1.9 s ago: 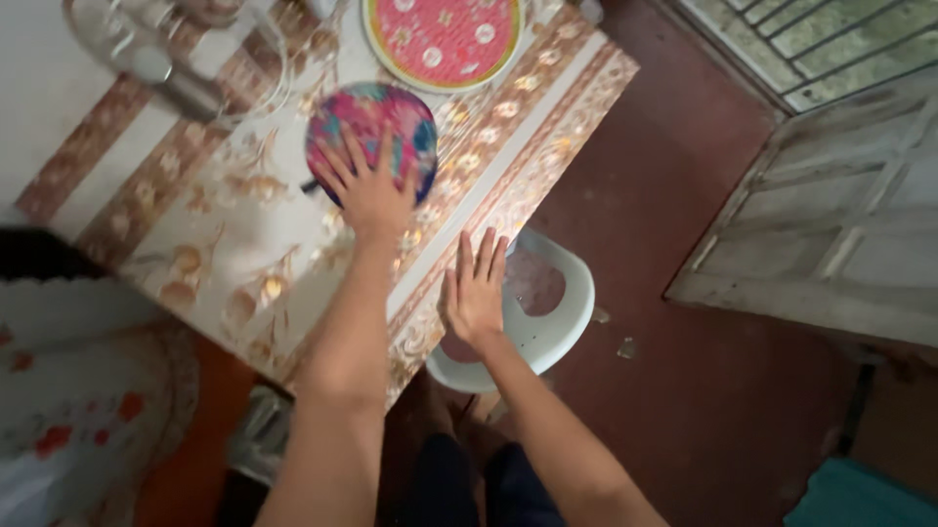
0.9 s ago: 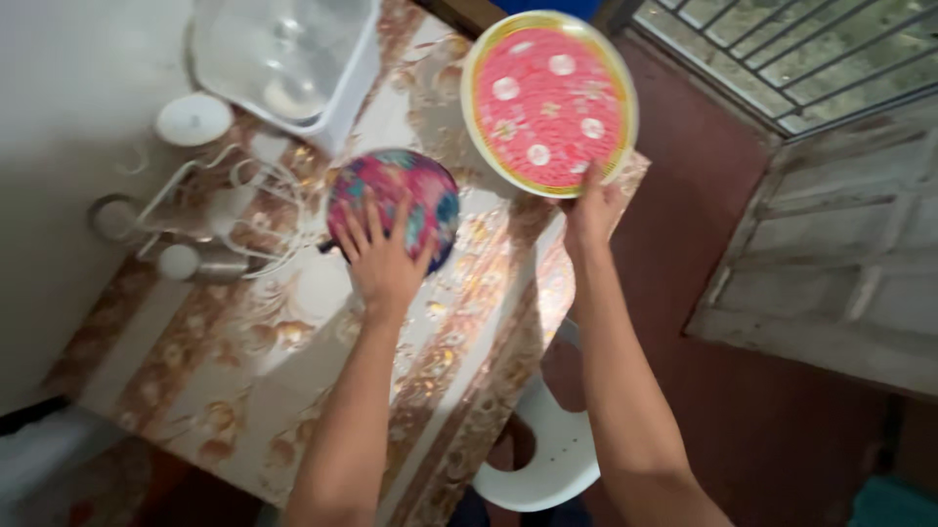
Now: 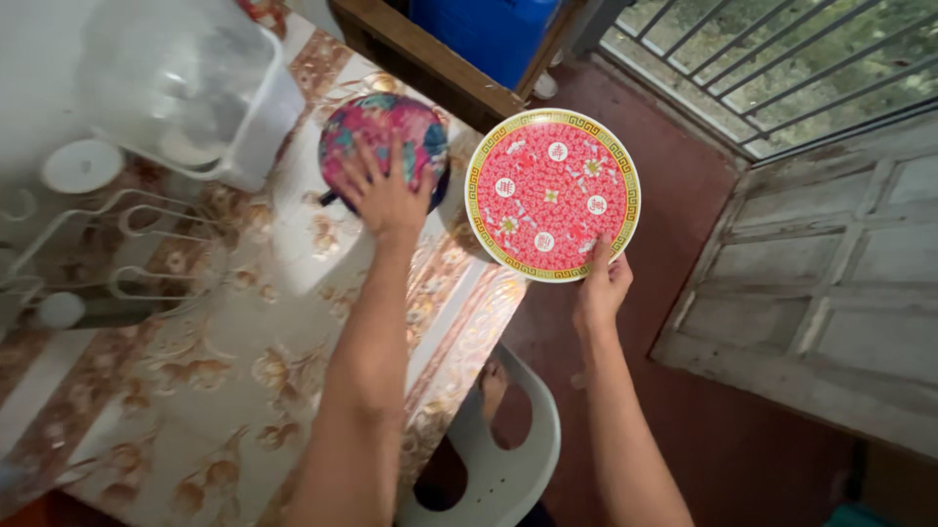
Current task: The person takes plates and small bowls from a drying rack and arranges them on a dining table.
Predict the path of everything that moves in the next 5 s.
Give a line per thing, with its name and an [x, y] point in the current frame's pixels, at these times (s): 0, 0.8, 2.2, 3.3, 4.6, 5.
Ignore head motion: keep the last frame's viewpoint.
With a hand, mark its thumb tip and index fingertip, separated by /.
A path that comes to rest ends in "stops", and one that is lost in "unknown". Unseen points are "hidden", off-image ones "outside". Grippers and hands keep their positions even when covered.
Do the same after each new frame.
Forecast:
round floral pot holders: [384, 151] [393, 346] [392, 353] [394, 364] outside outside
red patterned plate with yellow rim: [553, 195] [402, 181] [391, 164] stops
left hand: [430, 169]/[397, 132] [424, 374]/[408, 339] [434, 390]/[403, 342] [351, 415]/[337, 395] outside outside
right hand: [607, 239]/[593, 236] [455, 206]/[449, 205] [439, 279]/[449, 279] [444, 366]/[463, 344] outside outside

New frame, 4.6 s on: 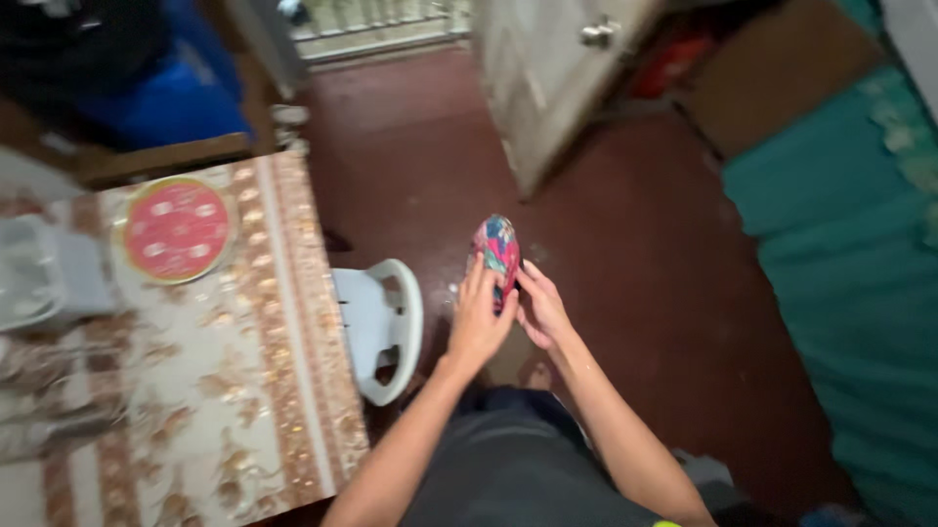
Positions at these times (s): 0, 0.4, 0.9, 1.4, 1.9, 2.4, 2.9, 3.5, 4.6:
round floral pot holders: [497, 258] [603, 280] [660, 245] [673, 186] [665, 188] [717, 128] [678, 78] [624, 106] outside
white paneled wooden door: [554, 73] [554, 73] [554, 73] [554, 73] [554, 73] outside outside outside outside
left hand: [514, 296]/[497, 266] [605, 279]/[601, 261] [715, 278]/[725, 249] [673, 148]/[643, 136] [679, 148]/[674, 151] outside [620, 12]/[591, 19] [635, 84]/[616, 86] [516, 87]/[513, 86]
right hand: [519, 270]/[507, 258] [655, 266]/[641, 259] [736, 227]/[712, 217] [766, 146]/[743, 139] [719, 167]/[715, 164] [763, 94]/[756, 88] [738, 28]/[723, 25] [672, 59]/[665, 61] [537, 32]/[529, 34]

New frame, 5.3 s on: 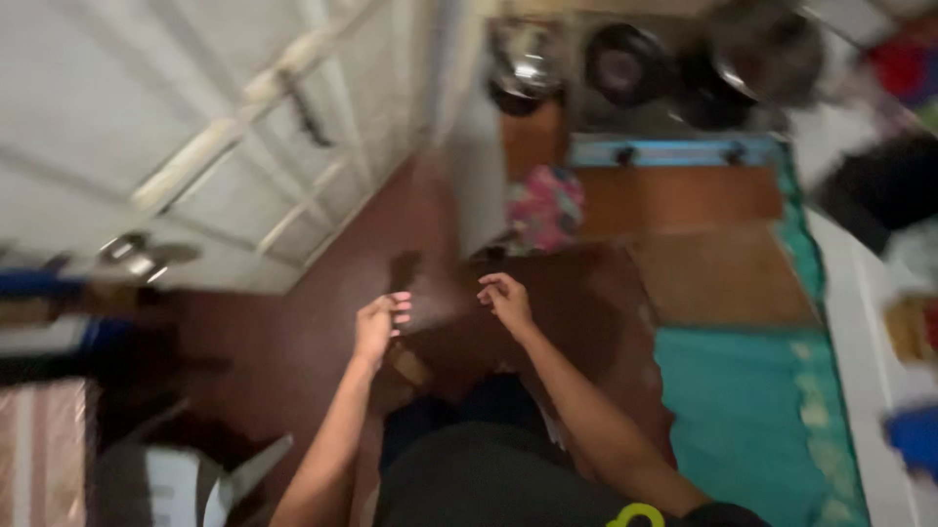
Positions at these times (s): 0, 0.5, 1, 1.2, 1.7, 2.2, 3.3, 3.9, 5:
left hand: [392, 302]/[405, 297] [488, 310]/[500, 310] [517, 277]/[524, 280] [596, 255]/[602, 253] [780, 258]/[784, 261] [889, 401]/[887, 404] outside outside outside
right hand: [490, 287]/[483, 285] [574, 330]/[566, 324] [594, 279]/[585, 277] [639, 242]/[634, 231] [774, 306]/[775, 293] [910, 484]/[911, 474] outside outside outside

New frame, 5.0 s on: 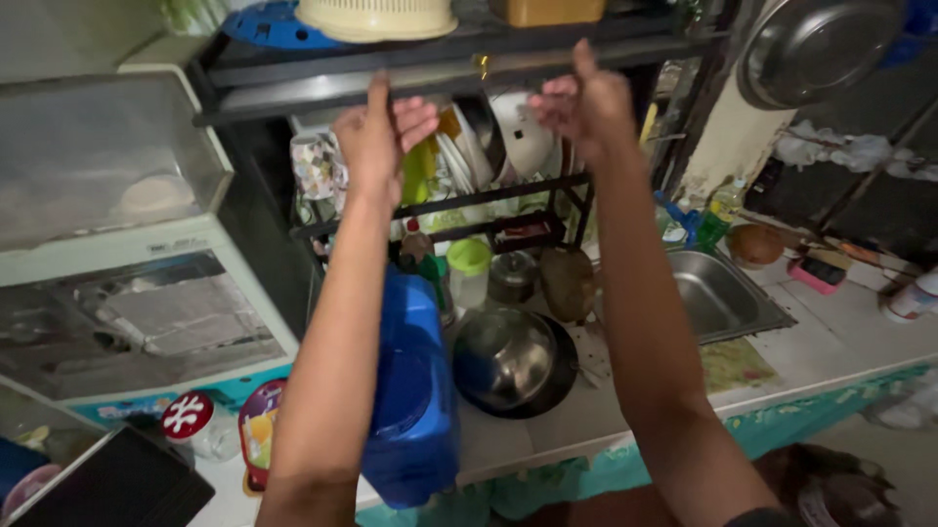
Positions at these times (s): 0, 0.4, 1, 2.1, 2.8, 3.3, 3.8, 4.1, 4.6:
red patterned plate with yellow rim: hidden hidden hidden [577, 120] [577, 118] [548, 154] [555, 297] [549, 381] outside
dish cabinet flip door with gold knob: [447, 76] [446, 86] [428, 84] [428, 84] [428, 84] [428, 84] hidden hidden hidden
left hand: [378, 75]/[406, 107] [390, 79]/[402, 101] [550, 237]/[550, 232] [576, 166]/[564, 154] [559, 118]/[551, 119] [509, 180]/[511, 185] [503, 341]/[519, 361] [507, 430]/[526, 444] outside
right hand: [586, 46]/[562, 85] [566, 52]/[539, 97] [601, 189]/[600, 190] [587, 148]/[609, 104] [580, 148]/[595, 100] [580, 158]/[599, 108] [569, 277]/[565, 230] [557, 351]/[551, 325] outside

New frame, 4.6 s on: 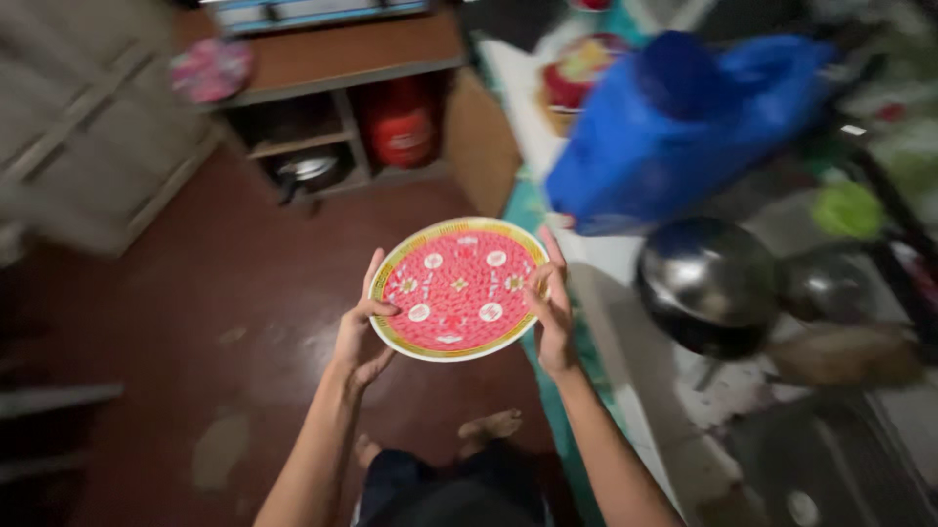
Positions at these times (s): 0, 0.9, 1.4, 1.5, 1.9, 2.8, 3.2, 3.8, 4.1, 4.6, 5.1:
red patterned plate with yellow rim: [459, 288] [40, 436] outside outside outside outside outside outside outside outside outside
left hand: [391, 309]/[389, 251] [17, 498]/outside outside outside outside outside outside outside outside outside outside
right hand: [527, 288]/[526, 259] [131, 376]/[115, 330] [26, 339]/[2, 322] outside outside outside outside outside outside outside outside

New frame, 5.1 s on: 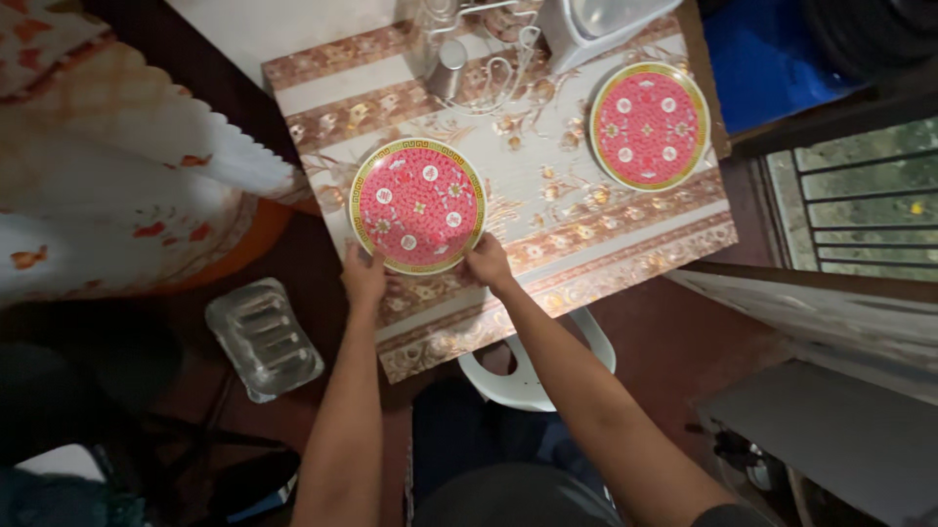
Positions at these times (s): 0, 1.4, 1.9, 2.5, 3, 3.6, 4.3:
red patterned plate with yellow rim: [418, 206] [432, 219] stops
white wire cup rack with glasses: [472, 47] [472, 47] [472, 47] [472, 47] [483, 74] [548, 138] [668, 371]
left hand: [379, 249]/[369, 240] [393, 257]/[383, 259] [383, 245]/[368, 257] [433, 159]/[426, 155] [458, 146]/[460, 149] [502, 187]/[457, 163] [625, 365]/[612, 338]
right hand: [458, 239]/[464, 250] [478, 255]/[474, 265] [501, 237]/[498, 242] [483, 83]/outside [493, 72]/[518, 44] [562, 141]/[604, 118] [703, 396]/[753, 396]

